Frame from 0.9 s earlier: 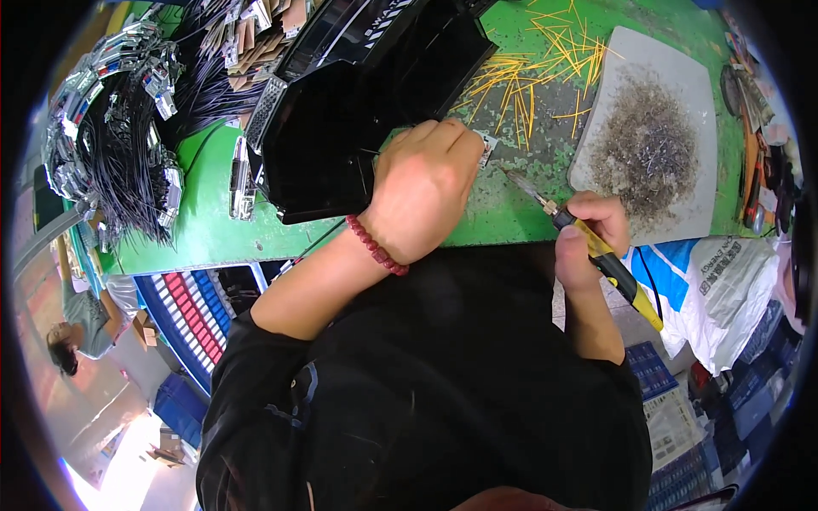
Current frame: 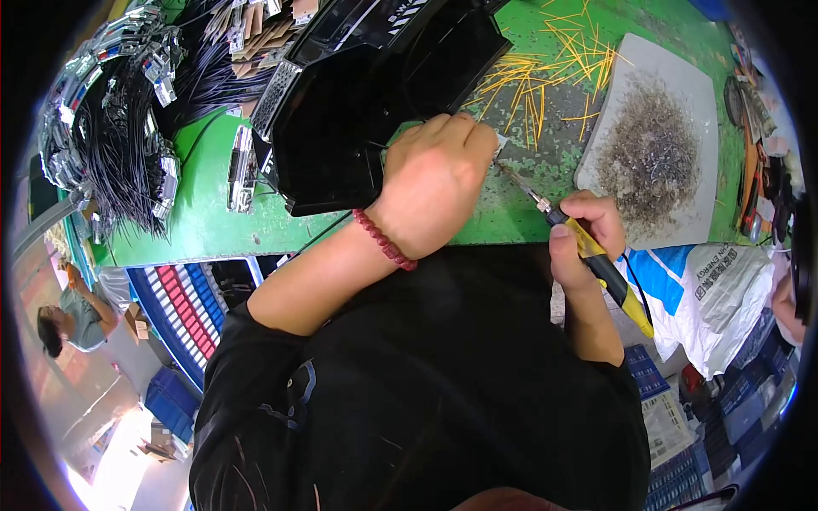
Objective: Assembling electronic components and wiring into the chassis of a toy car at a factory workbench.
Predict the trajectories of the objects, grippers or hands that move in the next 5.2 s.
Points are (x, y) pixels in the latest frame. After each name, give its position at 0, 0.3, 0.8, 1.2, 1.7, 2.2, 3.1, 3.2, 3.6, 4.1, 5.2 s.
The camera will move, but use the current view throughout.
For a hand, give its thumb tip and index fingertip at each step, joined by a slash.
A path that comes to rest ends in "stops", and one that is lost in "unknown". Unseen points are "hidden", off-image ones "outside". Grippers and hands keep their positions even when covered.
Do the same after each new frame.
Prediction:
yellow and black soldering iron: (587, 245) (585, 245) (587, 246) (595, 244) (590, 247) (589, 246) (593, 237) (585, 227) (547, 195) (582, 214) (652, 256)
black toy car chassis: (373, 95) (373, 95) (373, 95) (373, 95) (373, 95) (373, 95) (373, 95) (373, 95) (373, 95) (358, 41) (488, 91)
left hand: (476, 157)/(478, 153) (476, 156)/(476, 153) (475, 157)/(475, 154) (475, 156)/(478, 154) (471, 160)/(476, 158) (473, 159)/(478, 157) (475, 157)/(478, 155) (472, 160)/(477, 159) (474, 159)/(469, 155) (389, 177)/(415, 127) (456, 196)/(449, 173)
right hand: (550, 226)/(566, 208) (550, 227)/(566, 208) (550, 227)/(568, 209) (566, 229)/(582, 210) (554, 231)/(572, 210) (553, 230)/(570, 210) (565, 221)/(587, 196) (558, 217)/(584, 177) (512, 179)/(509, 161) (485, 168)/(538, 144) (634, 184)/(639, 166)

